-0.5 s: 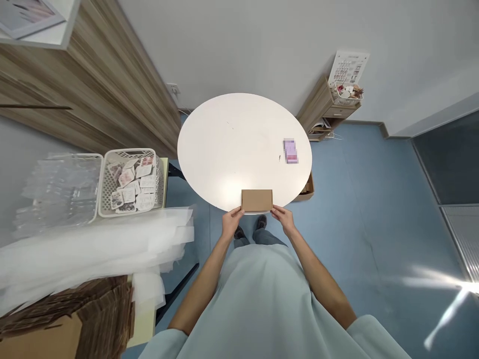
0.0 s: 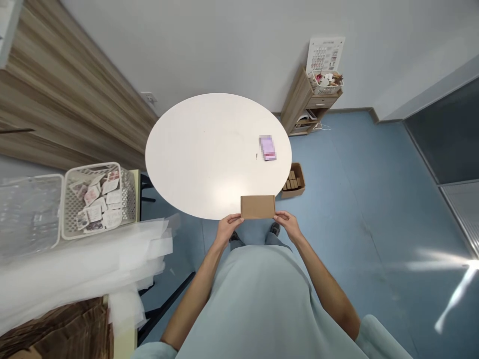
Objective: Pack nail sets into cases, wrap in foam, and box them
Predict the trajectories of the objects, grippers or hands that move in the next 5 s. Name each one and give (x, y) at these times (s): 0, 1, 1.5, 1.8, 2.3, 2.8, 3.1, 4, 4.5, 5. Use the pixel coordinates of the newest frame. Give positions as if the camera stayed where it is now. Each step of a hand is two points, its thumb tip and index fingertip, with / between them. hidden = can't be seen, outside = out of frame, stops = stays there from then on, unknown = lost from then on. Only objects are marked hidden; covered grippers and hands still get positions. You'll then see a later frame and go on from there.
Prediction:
small brown cardboard box: (258, 206) (326, 179) (321, 160) (312, 159) (308, 158) (299, 165) (298, 164) (298, 168) (298, 168) hidden
left hand: (246, 217)/(242, 215) (315, 184)/(307, 187) (312, 169)/(307, 170) (309, 168)/(303, 170) (312, 164)/(309, 167) (301, 168)/(299, 172) (301, 170)/(299, 173) (322, 151)/(316, 155) (331, 150)/(323, 153) (303, 172)/(295, 171)
right hand: (274, 216)/(276, 214) (337, 188)/(335, 191) (328, 167)/(331, 169) (319, 166)/(321, 165) (310, 165)/(310, 164) (299, 170)/(299, 171) (298, 170)/(299, 171) (317, 157)/(317, 157) (335, 144)/(334, 148) (319, 162)/(318, 163)

